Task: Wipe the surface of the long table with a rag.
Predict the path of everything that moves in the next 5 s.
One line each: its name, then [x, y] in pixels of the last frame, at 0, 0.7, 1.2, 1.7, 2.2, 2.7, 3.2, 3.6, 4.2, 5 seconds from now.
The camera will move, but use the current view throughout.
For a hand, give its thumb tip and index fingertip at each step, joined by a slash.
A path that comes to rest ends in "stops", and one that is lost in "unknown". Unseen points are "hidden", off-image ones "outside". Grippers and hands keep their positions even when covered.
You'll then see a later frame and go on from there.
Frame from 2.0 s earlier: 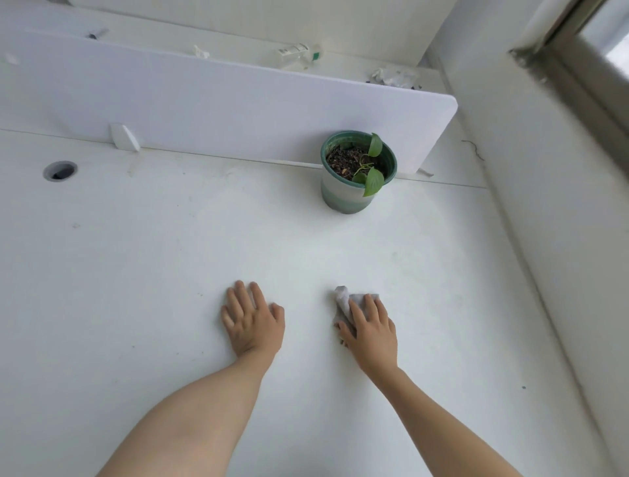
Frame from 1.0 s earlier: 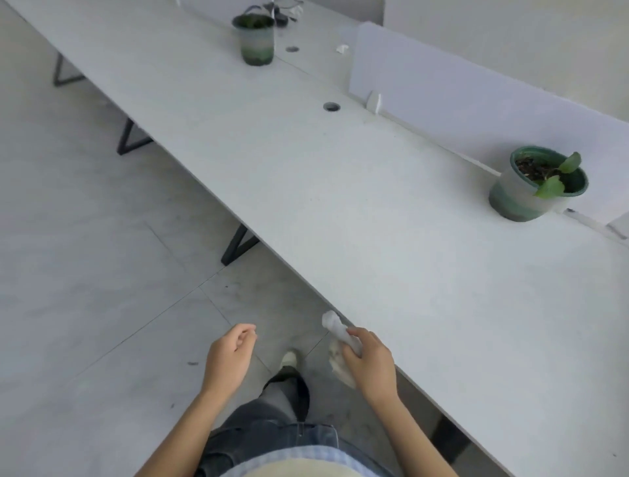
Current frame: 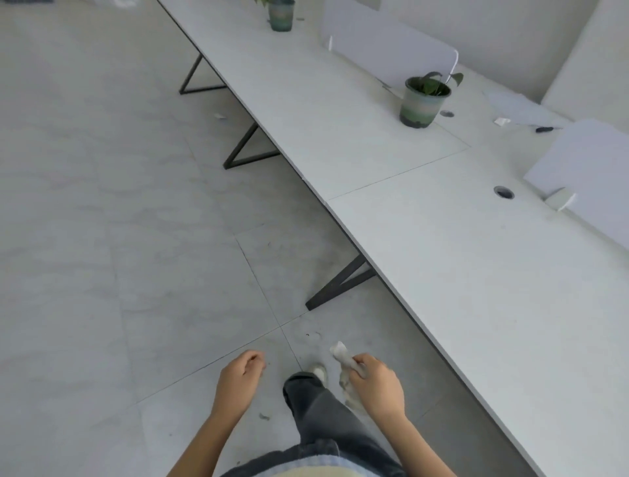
gray rag: [348, 372] [331, 214] [311, 153] [364, 153] [431, 140] [387, 130] [384, 105] [381, 123] [378, 120] [391, 153]
left hand: [259, 359]/[269, 360] [267, 233]/[273, 236] [262, 140]/[267, 144] [318, 113]/[322, 117] [335, 122]/[333, 125] [337, 120]/[337, 118] [337, 122]/[340, 117] [337, 122]/[340, 118] [337, 122]/[338, 123] [337, 119]/[338, 125]
right hand: [353, 363]/[348, 371] [333, 213]/[332, 214] [314, 145]/[314, 153] [369, 149]/[368, 151] [428, 139]/[440, 138] [374, 129]/[383, 137] [375, 104]/[386, 103] [374, 120]/[383, 127] [366, 117]/[377, 122] [381, 150]/[396, 153]

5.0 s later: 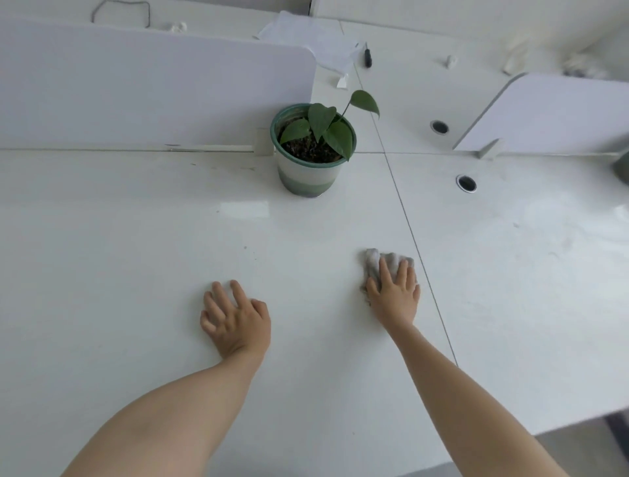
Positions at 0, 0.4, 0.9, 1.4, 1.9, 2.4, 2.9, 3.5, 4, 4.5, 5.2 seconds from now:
gray rag: [385, 268] [339, 338] [386, 435] outside outside outside outside outside outside outside outside
left hand: [252, 305]/[239, 297] [250, 306]/[236, 291] [242, 426]/[244, 400] outside outside outside outside unknown
right hand: [371, 278]/[378, 256] [340, 369]/[329, 358] [384, 431]/[372, 425] outside outside outside outside outside outside outside outside

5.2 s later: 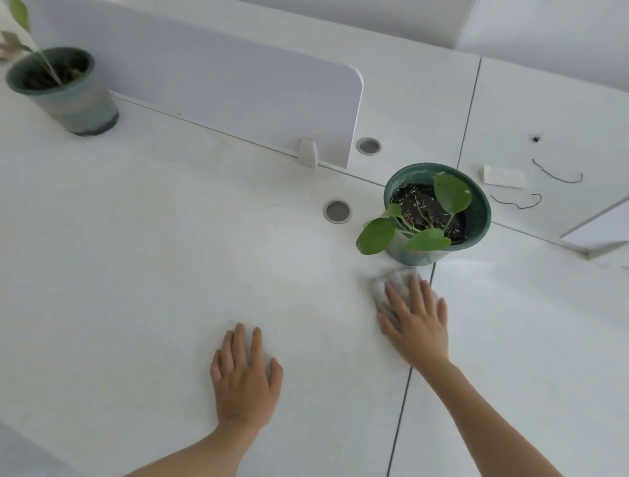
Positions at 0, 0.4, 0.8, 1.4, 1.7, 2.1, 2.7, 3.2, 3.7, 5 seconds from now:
gray rag: [395, 292] [330, 222] [349, 283] [480, 261] [487, 265] [411, 368] outside outside outside outside
left hand: [269, 361]/[252, 336] [267, 353]/[253, 332] [269, 361]/[253, 331] [269, 360]/[253, 332] [269, 360]/[253, 332] [270, 359]/[256, 335] outside outside outside outside
right hand: [380, 310]/[388, 285] [318, 237]/[327, 218] [345, 303]/[344, 284] [476, 268]/[484, 242] [450, 259]/[458, 250] [403, 393]/[397, 364] outside outside outside outside

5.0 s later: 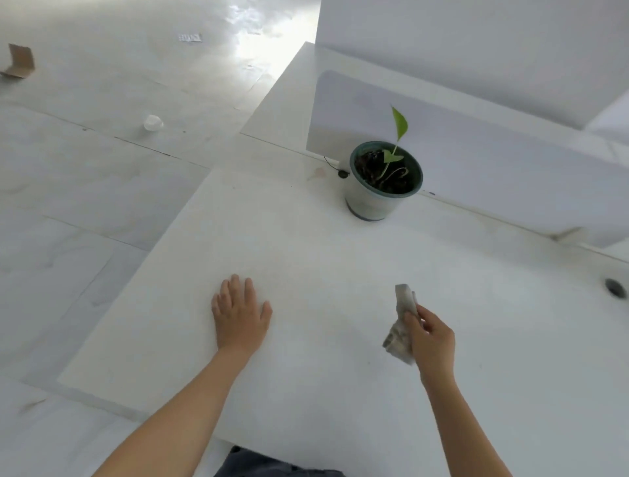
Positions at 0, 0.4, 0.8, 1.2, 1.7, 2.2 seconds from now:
gray rag: [403, 325] [403, 224] [390, 237] [322, 202] [342, 246] [334, 237]
left hand: [265, 313]/[250, 309] [266, 310]/[250, 301] [264, 304]/[246, 283] [263, 305]/[245, 283] [264, 305]/[246, 290] [266, 306]/[250, 297]
right hand: [408, 316]/[402, 312] [411, 212]/[419, 204] [373, 245]/[385, 230] [312, 206]/[322, 193] [337, 259]/[334, 246] [341, 234]/[333, 232]

